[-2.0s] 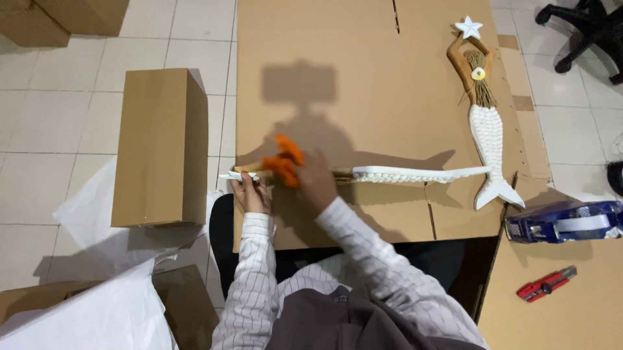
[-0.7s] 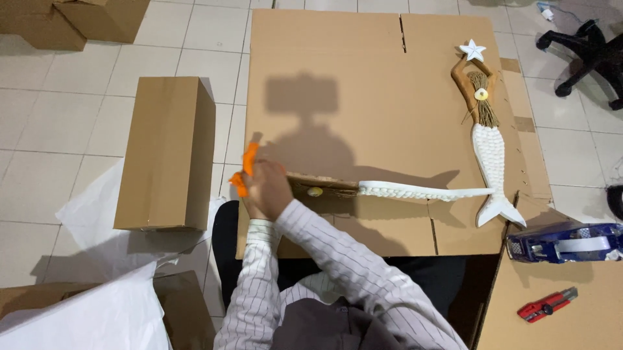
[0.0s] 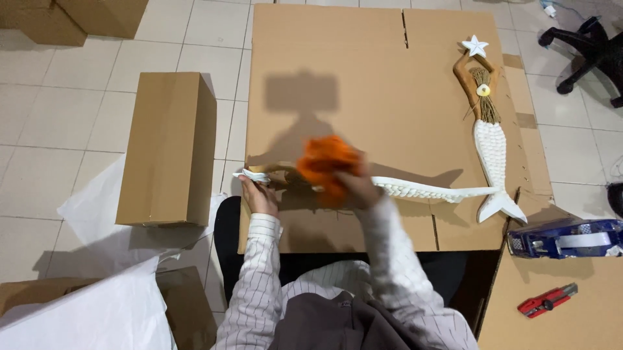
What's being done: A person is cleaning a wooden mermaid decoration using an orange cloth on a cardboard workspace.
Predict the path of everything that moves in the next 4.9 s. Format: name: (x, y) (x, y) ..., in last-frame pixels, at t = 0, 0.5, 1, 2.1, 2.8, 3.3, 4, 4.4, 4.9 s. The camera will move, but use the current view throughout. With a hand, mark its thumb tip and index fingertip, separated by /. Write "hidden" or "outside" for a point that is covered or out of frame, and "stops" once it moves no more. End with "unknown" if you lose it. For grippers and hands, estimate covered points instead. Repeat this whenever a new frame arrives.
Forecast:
wooden mermaid with white tail and star: (373, 184) (365, 181) (366, 185) (363, 187) (364, 174) (351, 173) (349, 174) (352, 176) (352, 179)
orange cloth: (329, 167) (309, 173) (291, 178) (372, 185) (439, 170) (343, 186) (302, 172) (319, 178) (289, 180)
left hand: (239, 174)/(243, 164) (241, 169)/(245, 163) (243, 177)/(248, 167) (241, 172)/(242, 166) (249, 167)/(245, 162) (261, 168)/(257, 172) (258, 166)/(253, 171) (258, 164)/(255, 173) (225, 176)/(238, 163)
right hand: (337, 171)/(335, 174) (405, 289)/(385, 294) (309, 196)/(308, 182) (378, 190)/(379, 185) (442, 177)/(444, 168) (348, 192)/(347, 178) (315, 185)/(301, 172) (332, 188)/(320, 174) (295, 196)/(286, 190)

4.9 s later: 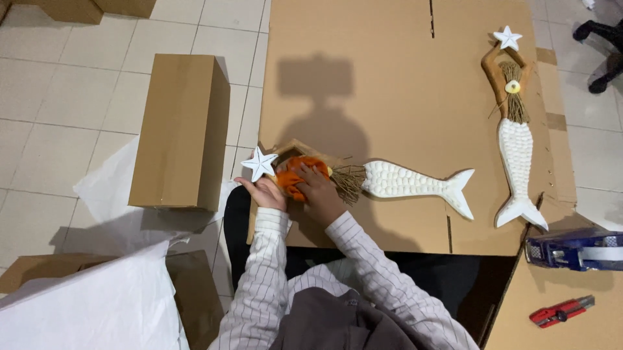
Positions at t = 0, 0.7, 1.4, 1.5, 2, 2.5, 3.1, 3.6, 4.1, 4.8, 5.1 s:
wooden mermaid with white tail and star: (365, 179) (366, 179) (365, 179) (369, 179) (370, 171) (368, 172) (372, 173) stops
orange cloth: (300, 176) (263, 177) (270, 177) (273, 184) (262, 171) (272, 166) (313, 214) (421, 204) (423, 202) (385, 164) (342, 193)
left hand: (235, 170)/(249, 157) (249, 168)/(267, 152) (246, 171)/(269, 157) (247, 170)/(269, 156) (250, 180)/(272, 161) (249, 169)/(269, 153) (274, 155)/(268, 149) (290, 168)/(267, 165) (313, 174)/(290, 162) (345, 175)/(346, 164) (347, 177)/(349, 166)
right hand: (305, 193)/(296, 186) (248, 194)/(257, 180) (276, 199)/(273, 187) (287, 194)/(278, 185) (263, 194)/(262, 182) (274, 179)/(272, 168) (332, 232)/(317, 209) (426, 207)/(441, 201) (430, 201)/(441, 196) (367, 186)/(369, 168) (345, 207)/(338, 194)

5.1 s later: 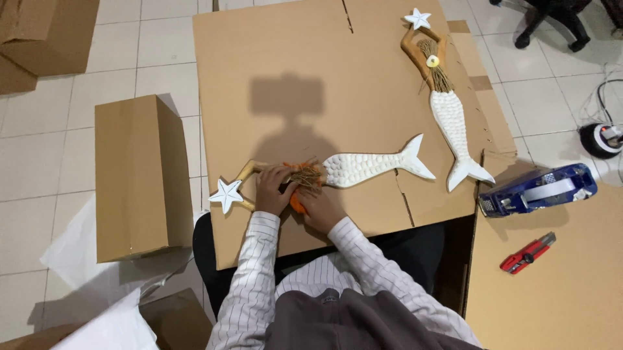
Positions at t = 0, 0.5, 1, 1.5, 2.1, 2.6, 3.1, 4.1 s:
wooden mermaid with white tail and star: (325, 172) (326, 171) (326, 171) (325, 171) (323, 171) (324, 172) (324, 172) (312, 180)
orange cloth: (298, 197) (382, 155) (372, 166) (361, 169) (385, 155) (415, 131) (411, 158) (391, 176)
left hand: (297, 181)/(296, 170) (305, 187)/(298, 175) (302, 183)/(297, 175) (304, 183)/(296, 172) (310, 194)/(294, 167) (310, 194)/(294, 167) (310, 192)/(295, 166) (294, 197)/(284, 170)
right hand: (304, 210)/(294, 199) (373, 166)/(376, 149) (372, 169)/(373, 153) (362, 194)/(357, 179) (385, 177)/(382, 162) (415, 145)/(417, 132) (414, 173)/(411, 164) (394, 199)/(386, 183)

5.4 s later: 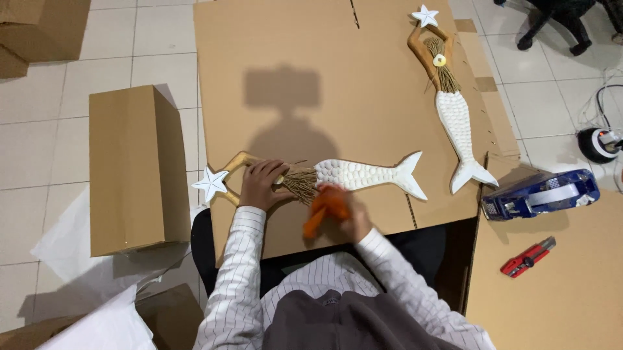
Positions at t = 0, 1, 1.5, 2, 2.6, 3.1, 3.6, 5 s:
orange cloth: (327, 209) (335, 169) (329, 171) (393, 172) (364, 154) (389, 159) (312, 156) (292, 172)
right hand: (324, 210)/(314, 199) (341, 175)/(330, 167) (341, 180)/(336, 175) (402, 183)/(401, 173) (362, 168)/(366, 162) (387, 169)/(389, 166) (316, 168)/(314, 164) (289, 194)/(285, 175)

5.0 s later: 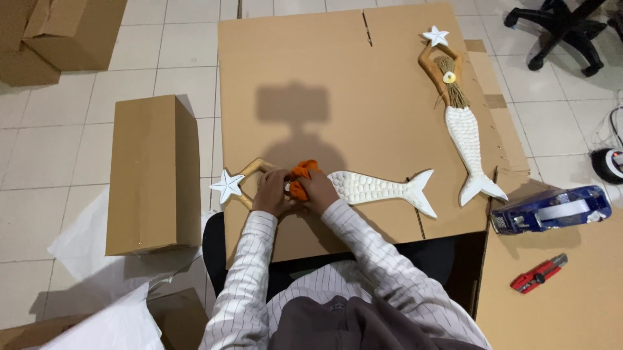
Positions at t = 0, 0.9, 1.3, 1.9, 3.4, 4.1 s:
orange cloth: (302, 179) (306, 179) (342, 190) (321, 180) (429, 176) (431, 194)
left hand: (299, 203)/(290, 174) (296, 191)/(294, 177) (297, 186)/(296, 179) (295, 188)/(294, 177) (308, 199)/(299, 172) (306, 197)/(299, 171)
right hand: (298, 200)/(295, 182) (304, 196)/(300, 172) (331, 181)/(332, 178) (310, 184)/(322, 177) (419, 182)/(431, 171) (428, 209)/(436, 211)

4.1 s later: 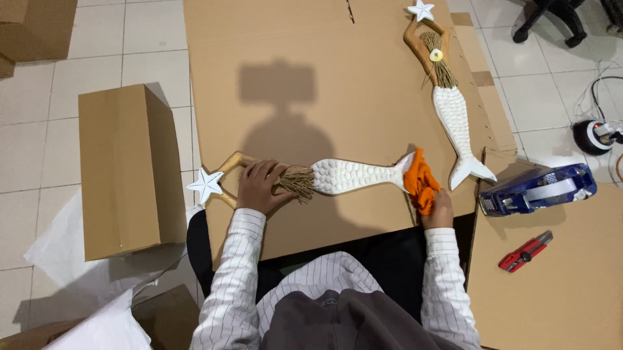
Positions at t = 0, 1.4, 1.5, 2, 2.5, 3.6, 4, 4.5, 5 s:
orange cloth: (421, 182) (427, 143) (427, 144) (420, 162) (428, 181) (433, 198) (430, 205) (459, 206) (435, 177)
right hand: (418, 197)/(427, 198) (411, 154)/(422, 148) (412, 158)/(420, 153) (407, 169)/(419, 172) (428, 198)/(433, 194) (417, 196)/(420, 184) (415, 204)/(419, 199) (448, 196)/(460, 201) (417, 165)/(425, 167)

